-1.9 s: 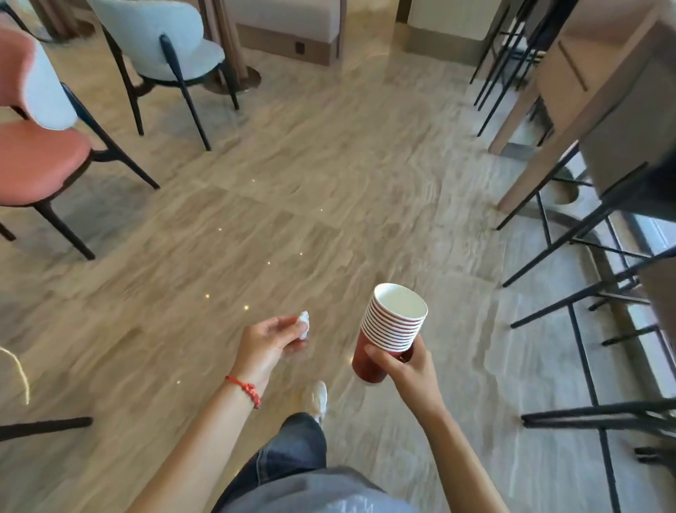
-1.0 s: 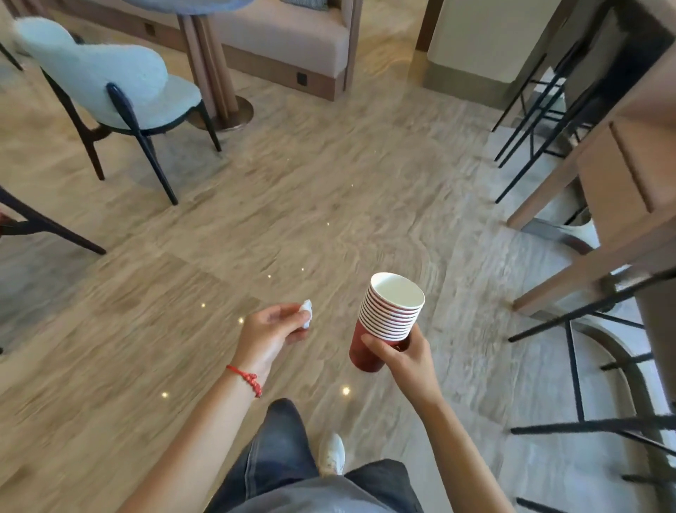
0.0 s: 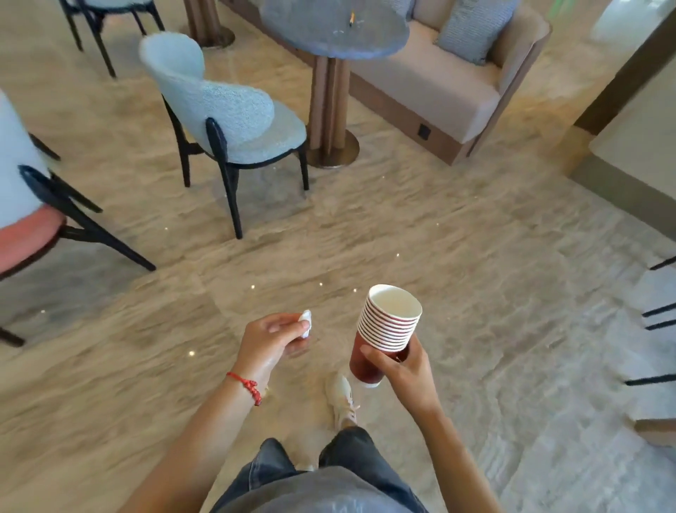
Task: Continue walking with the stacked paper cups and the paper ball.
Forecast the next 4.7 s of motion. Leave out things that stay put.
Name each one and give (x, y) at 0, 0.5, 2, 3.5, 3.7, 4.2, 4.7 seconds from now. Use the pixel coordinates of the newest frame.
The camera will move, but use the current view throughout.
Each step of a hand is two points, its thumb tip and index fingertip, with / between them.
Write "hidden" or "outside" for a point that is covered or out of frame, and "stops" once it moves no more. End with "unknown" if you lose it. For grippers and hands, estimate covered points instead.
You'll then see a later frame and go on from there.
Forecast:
stack of red paper cups: (384, 332) (311, 212) outside outside outside outside outside
crumpled white paper ball: (305, 323) (250, 232) (42, 1) outside outside outside outside
left hand: (307, 323)/(308, 317) (252, 228)/(249, 227) outside/(44, 2) outside outside outside outside
right hand: (362, 350)/(380, 327) (303, 233)/(305, 217) (88, 10)/outside outside outside outside outside

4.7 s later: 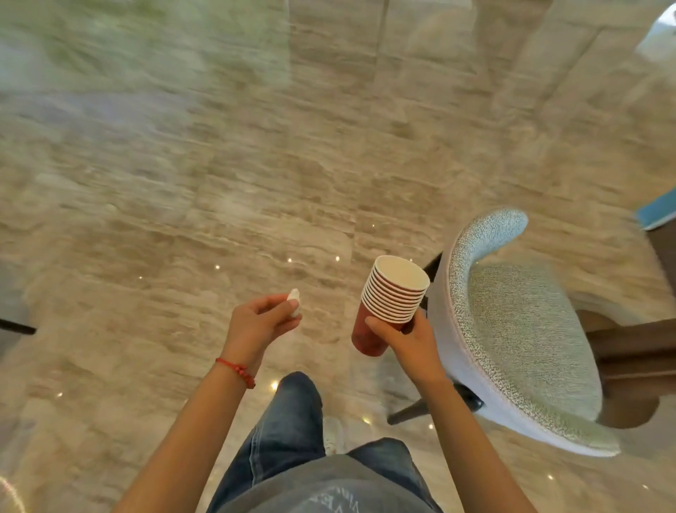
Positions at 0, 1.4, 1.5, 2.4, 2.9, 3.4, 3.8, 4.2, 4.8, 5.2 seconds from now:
stack of red paper cups: (390, 303) (439, 2) outside outside outside outside outside outside outside outside
crumpled white paper ball: (294, 301) outside outside outside outside outside outside outside outside outside
left hand: (295, 303)/(295, 298) outside outside outside outside outside outside outside outside outside
right hand: (365, 321)/(383, 295) (426, 6)/(436, 5) (427, 1)/(437, 1) outside outside outside outside outside outside outside

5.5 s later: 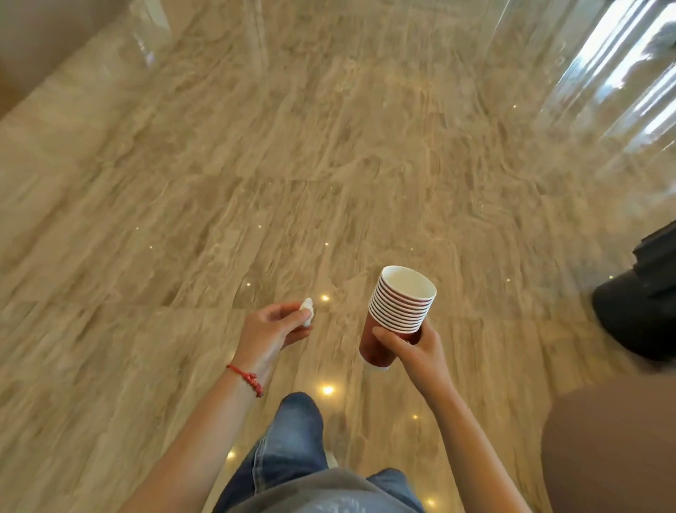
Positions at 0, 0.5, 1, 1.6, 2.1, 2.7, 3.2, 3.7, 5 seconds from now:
stack of red paper cups: (397, 313) (393, 147) (410, 78) (414, 16) outside outside outside outside outside
crumpled white paper ball: (307, 310) (331, 140) (366, 72) (382, 15) outside outside outside outside outside
left hand: (311, 309)/(311, 309) (332, 141)/(333, 139) (366, 72)/(366, 73) (382, 15)/(382, 14) outside outside outside outside outside
right hand: (374, 334)/(387, 313) (378, 155)/(387, 149) (399, 83)/(405, 81) (405, 21)/(411, 16) outside outside outside outside outside

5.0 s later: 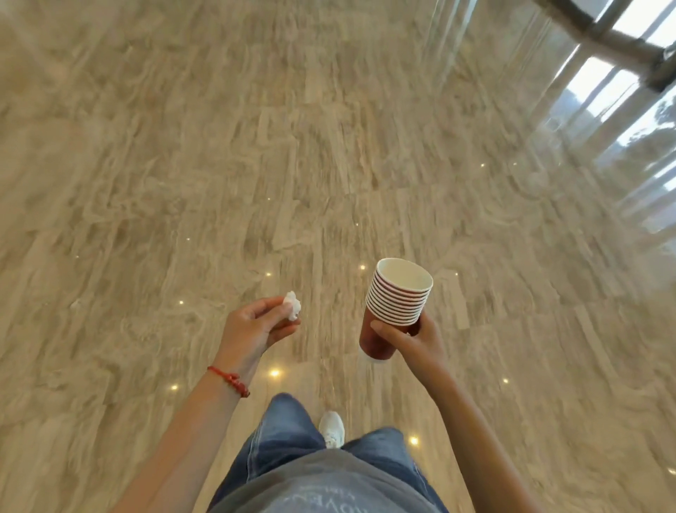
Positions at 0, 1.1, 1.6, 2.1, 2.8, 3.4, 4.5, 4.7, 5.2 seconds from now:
stack of red paper cups: (395, 306) (386, 29) outside outside outside outside outside outside outside
crumpled white paper ball: (293, 306) (336, 26) outside outside outside outside outside outside outside
left hand: (290, 305)/(293, 302) (335, 24)/(336, 25) outside outside outside outside outside outside outside
right hand: (371, 327)/(385, 304) (374, 38)/(382, 31) outside outside outside outside outside outside outside

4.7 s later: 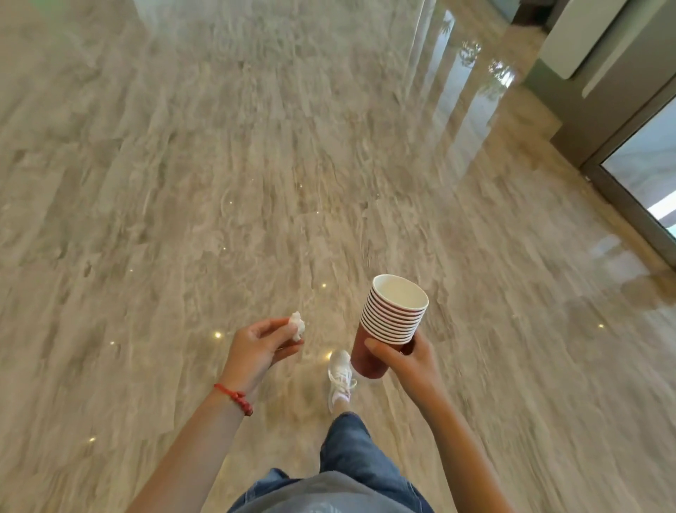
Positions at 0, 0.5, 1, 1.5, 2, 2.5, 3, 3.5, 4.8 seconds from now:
stack of red paper cups: (389, 323) (383, 129) (370, 29) outside outside outside outside outside outside
crumpled white paper ball: (298, 326) (324, 136) (325, 27) outside outside outside outside outside outside
left hand: (297, 324)/(298, 321) (324, 134)/(325, 135) (325, 28)/(326, 26) outside outside outside outside outside outside
right hand: (366, 345)/(379, 322) (369, 143)/(377, 130) (359, 41)/(365, 30) outside outside outside outside outside outside

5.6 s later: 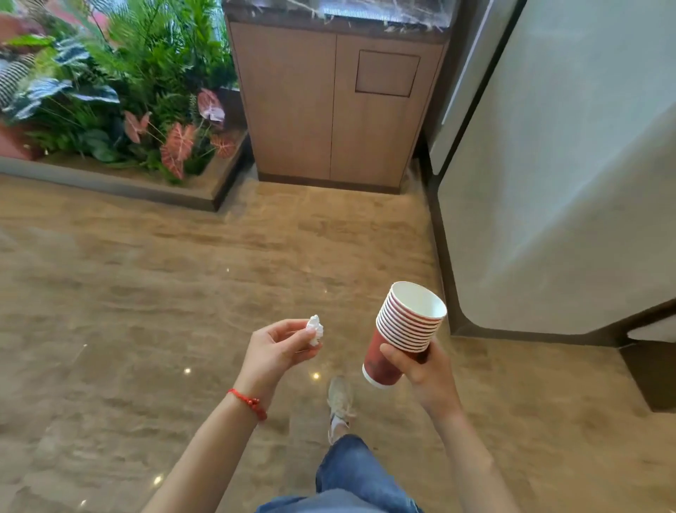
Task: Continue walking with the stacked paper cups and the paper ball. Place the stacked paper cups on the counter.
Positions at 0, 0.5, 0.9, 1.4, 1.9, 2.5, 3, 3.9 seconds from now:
stack of red paper cups: (405, 331) (395, 137) (383, 56) (398, 17) outside outside outside outside
crumpled white paper ball: (315, 329) (335, 150) (338, 69) (361, 29) outside outside outside outside
left hand: (315, 330)/(317, 326) (335, 148)/(337, 149) (338, 68)/(339, 67) (360, 29)/(362, 28) outside outside outside outside
right hand: (379, 350)/(394, 327) (378, 162)/(387, 152) (368, 79)/(378, 72) (388, 30)/(395, 35) outside outside outside (428, 1)/(437, 2)

